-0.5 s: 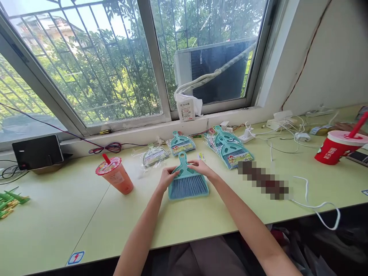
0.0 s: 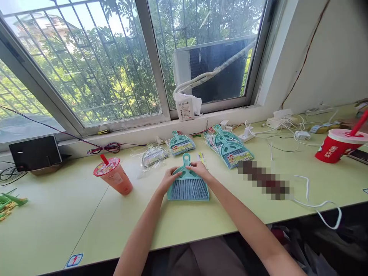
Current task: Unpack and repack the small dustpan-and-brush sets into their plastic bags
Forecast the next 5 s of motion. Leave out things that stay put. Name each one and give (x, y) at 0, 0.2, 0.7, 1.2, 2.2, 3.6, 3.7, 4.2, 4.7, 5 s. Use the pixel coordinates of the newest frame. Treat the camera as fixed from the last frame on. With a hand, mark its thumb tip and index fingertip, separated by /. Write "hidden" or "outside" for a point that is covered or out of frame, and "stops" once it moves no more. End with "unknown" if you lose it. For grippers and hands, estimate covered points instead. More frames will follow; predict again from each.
teal dustpan and brush set: (188, 184) (187, 183) (174, 166) (181, 164) (180, 164) (179, 163) (179, 162) (182, 163) (183, 163) (184, 169)
yellow printed label card: (201, 157) (201, 157) (199, 157) (191, 169) (189, 164) (183, 168) (184, 167) (186, 166) (187, 165) (189, 170)
clear plastic bag: (144, 166) (144, 166) (144, 166) (144, 166) (144, 166) (144, 166) (144, 166) (151, 168) (155, 171) (154, 176)
left hand: (183, 173)/(184, 170) (183, 176)/(184, 172) (170, 167)/(166, 164) (179, 169)/(171, 167) (176, 168)/(171, 164) (177, 170)/(171, 161) (174, 167)/(170, 160) (160, 167)/(159, 168) (165, 175)/(171, 175) (166, 173)/(163, 168)

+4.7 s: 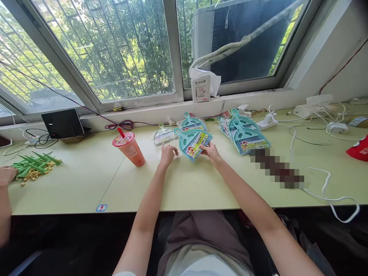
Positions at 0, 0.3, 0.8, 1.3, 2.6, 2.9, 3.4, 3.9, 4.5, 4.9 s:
teal dustpan and brush set: (193, 143) (193, 149) (192, 152) (191, 150) (186, 144) (192, 144) (193, 141) (194, 136) (201, 136) (195, 138)
yellow printed label card: (197, 145) (198, 150) (197, 152) (197, 150) (190, 148) (194, 147) (195, 145) (196, 143) (203, 140) (196, 144)
clear plastic bag: (165, 148) (165, 153) (164, 152) (160, 143) (174, 130) (187, 133) (192, 136) (194, 133) (202, 136) (196, 138)
left hand: (174, 153)/(180, 154) (175, 151)/(173, 147) (173, 152)/(175, 144) (167, 149)/(171, 141) (171, 138)/(173, 138) (185, 145)/(185, 145) (191, 148)/(188, 147) (191, 146)/(188, 145) (195, 149)/(200, 151) (178, 140)/(180, 138)
right hand: (199, 146)/(200, 144) (200, 149)/(202, 146) (199, 151)/(200, 148) (199, 149)/(199, 147) (192, 147)/(195, 146) (195, 148)/(198, 147) (197, 147)/(200, 145) (203, 141)/(203, 140) (210, 141)/(211, 140) (202, 143)/(204, 142)

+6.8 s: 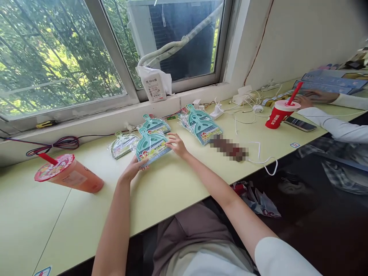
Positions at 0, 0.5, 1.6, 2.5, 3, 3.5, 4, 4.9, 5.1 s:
teal dustpan and brush set: (152, 146) (154, 149) (165, 150) (181, 143) stops
light green dustpan: (124, 145) (124, 145) (124, 145) (124, 145) (124, 146) (124, 148) (150, 140) (145, 153) (142, 153)
light green brush with gray bristles: hidden hidden hidden hidden (125, 146) (126, 148) (154, 141) (151, 153) (148, 153)
yellow printed label card: (154, 151) (158, 151) (167, 153) (185, 145) stops
yellow printed label card: hidden hidden hidden hidden (127, 148) (128, 151) (156, 152) (156, 160) (153, 162)
clear plastic bag: (152, 146) (154, 150) (165, 151) (181, 143) stops
clear plastic bag: (124, 145) (124, 145) (124, 145) (124, 145) (124, 146) (123, 148) (147, 141) (138, 156) (132, 155)
left hand: (149, 160)/(148, 157) (143, 153)/(152, 153) (164, 155)/(162, 151) (172, 147)/(170, 149) (117, 153)/(109, 153) (119, 155)/(117, 151) (144, 154)/(145, 149) (139, 156)/(136, 148) (136, 156)/(131, 147)
right hand: (166, 144)/(164, 145) (170, 145)/(170, 141) unknown

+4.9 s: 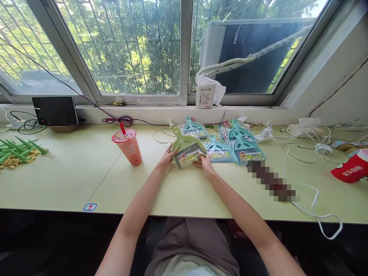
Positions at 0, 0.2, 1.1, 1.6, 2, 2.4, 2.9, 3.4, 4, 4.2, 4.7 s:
light green dustpan: (187, 148) (185, 148) (198, 144) (201, 144) (188, 147) (172, 141) (191, 150) (195, 150) (169, 138) (165, 142) (175, 163)
light green brush with gray bristles: (187, 150) (186, 149) (199, 144) (202, 144) (189, 147) (173, 142) (191, 150) (197, 149) (187, 157) (197, 161) (205, 173)
yellow printed label card: (190, 158) (188, 158) (202, 153) (204, 153) (192, 160) (196, 169) (195, 175) (195, 175) (195, 175) (195, 175) hidden
clear plastic bag: (187, 148) (185, 146) (168, 138) (161, 142) stops
left hand: (178, 149)/(176, 141) (177, 148)/(173, 138) (163, 144)/(166, 144) (163, 142)/(175, 146) (178, 145)/(178, 143) (161, 143)/(159, 141) (182, 157)/(181, 150) (185, 158)/(187, 149) (149, 143)/(157, 143) (147, 141)/(153, 146) (165, 151)/(166, 155)
right hand: (197, 152)/(197, 154) (193, 153)/(193, 156) (209, 145)/(210, 147) (212, 146)/(212, 148) (197, 151)/(198, 149) (192, 158)/(191, 156) (190, 155)/(193, 148) (192, 153)/(192, 150) (189, 152)/(189, 152) (201, 151)/(199, 153) (199, 158)/(205, 166)

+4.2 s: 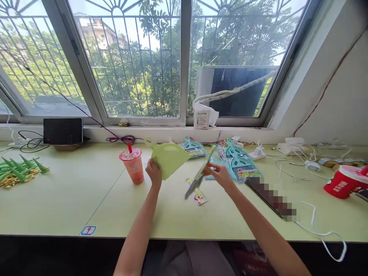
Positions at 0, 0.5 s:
light green dustpan: (169, 159) (177, 180)
light green brush with gray bristles: (199, 176) (206, 190)
left hand: (152, 158)/(157, 163) (167, 168)/(168, 172)
right hand: (203, 166)/(201, 168) (200, 174)/(206, 182)

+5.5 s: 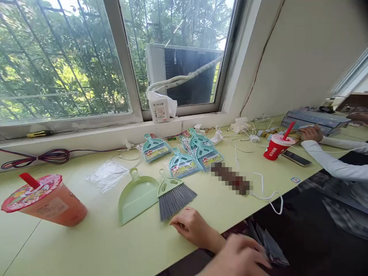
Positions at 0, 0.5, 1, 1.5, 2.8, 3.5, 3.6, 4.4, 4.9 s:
left hand: (251, 270)/(260, 256) (124, 181)/(124, 178) (113, 186)/(113, 185) (118, 184)/(119, 181) (118, 186)/(123, 183) (124, 187)/(127, 184) (124, 187)/(127, 184) (120, 186)/(125, 182) (115, 186)/(115, 179)
right hand: (175, 225)/(170, 227) (177, 221)/(173, 222) (178, 215)/(175, 217) (178, 216)/(174, 218) (182, 191)/(178, 187) (181, 183)/(179, 181) (182, 183)/(179, 181) (178, 184)/(177, 177) (170, 182)/(170, 179)

